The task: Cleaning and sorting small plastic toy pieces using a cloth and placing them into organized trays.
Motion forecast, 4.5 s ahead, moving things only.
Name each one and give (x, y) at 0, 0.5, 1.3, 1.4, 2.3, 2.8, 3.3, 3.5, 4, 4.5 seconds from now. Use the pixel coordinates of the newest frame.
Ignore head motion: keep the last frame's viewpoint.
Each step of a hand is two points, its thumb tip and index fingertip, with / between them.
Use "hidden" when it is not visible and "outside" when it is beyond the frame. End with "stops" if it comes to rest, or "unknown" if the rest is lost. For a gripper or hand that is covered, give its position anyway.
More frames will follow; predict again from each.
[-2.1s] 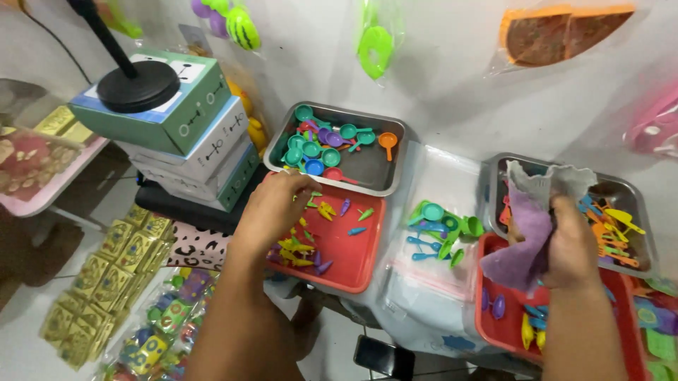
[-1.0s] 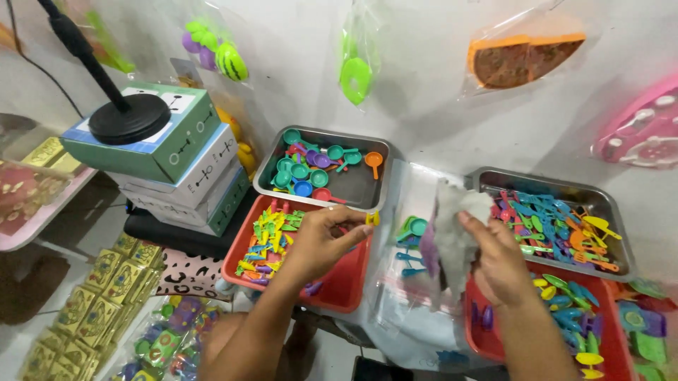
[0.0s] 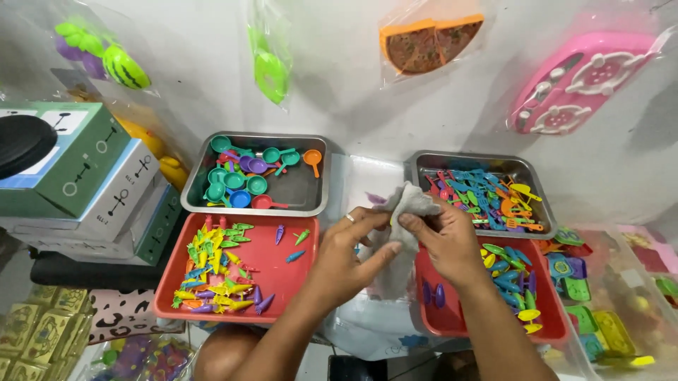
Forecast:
gray and purple cloth: (403, 228) (396, 216) (403, 226) (402, 224) (396, 222) (390, 223) (384, 229) (388, 226) (392, 226) (383, 230)
small yellow toy piece: hidden hidden hidden hidden (387, 211) (382, 204) (377, 205) (367, 201) (381, 210) (376, 216)
left hand: (398, 246)/(394, 219) (375, 226)/(362, 200) (399, 242)/(388, 226) (401, 242)/(388, 225) (379, 218)/(382, 206) (373, 214)/(376, 204) (377, 216)/(372, 209) (371, 212)/(365, 204) (381, 220)/(376, 211) (388, 227)/(375, 215)
right hand: (404, 217)/(400, 211) (394, 219)/(397, 207) (392, 229)/(402, 228) (395, 226)/(402, 226) (399, 226)/(404, 209) (392, 218)/(397, 203) (399, 215)/(399, 205) (411, 208)/(409, 202) (400, 208)/(398, 203) (404, 209)/(400, 204)

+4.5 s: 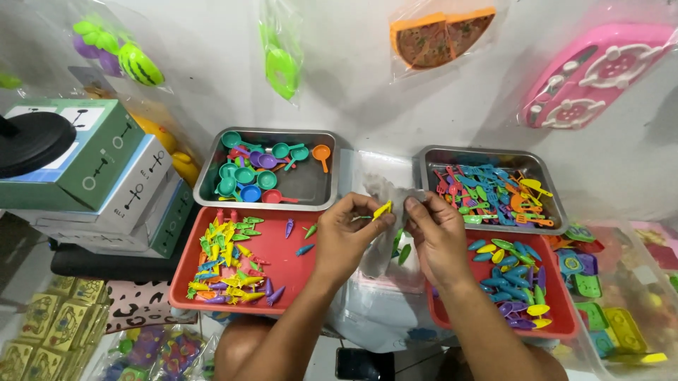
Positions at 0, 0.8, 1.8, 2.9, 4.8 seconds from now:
gray and purple cloth: (390, 224) (398, 219) (395, 216) (395, 226) (445, 179)
small yellow toy piece: (382, 210) (380, 208) (396, 213) hidden (383, 255)
left hand: (395, 221)/(382, 209) (395, 215)/(382, 202) (396, 219)/(393, 199) (404, 205)/(397, 218) unknown
right hand: (411, 203)/(407, 199) (428, 190)/(421, 193) (404, 216)/(408, 204) (446, 214)/(421, 203) (455, 165)/(470, 132)

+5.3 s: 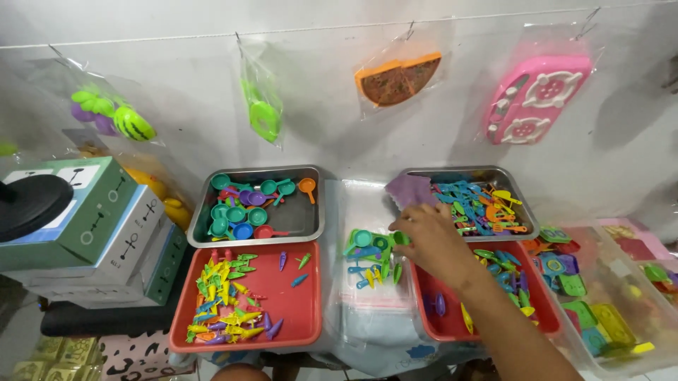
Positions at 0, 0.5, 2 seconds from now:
right hand: (394, 244)/(393, 226) (368, 223)/(374, 220) (373, 250)/(366, 242)

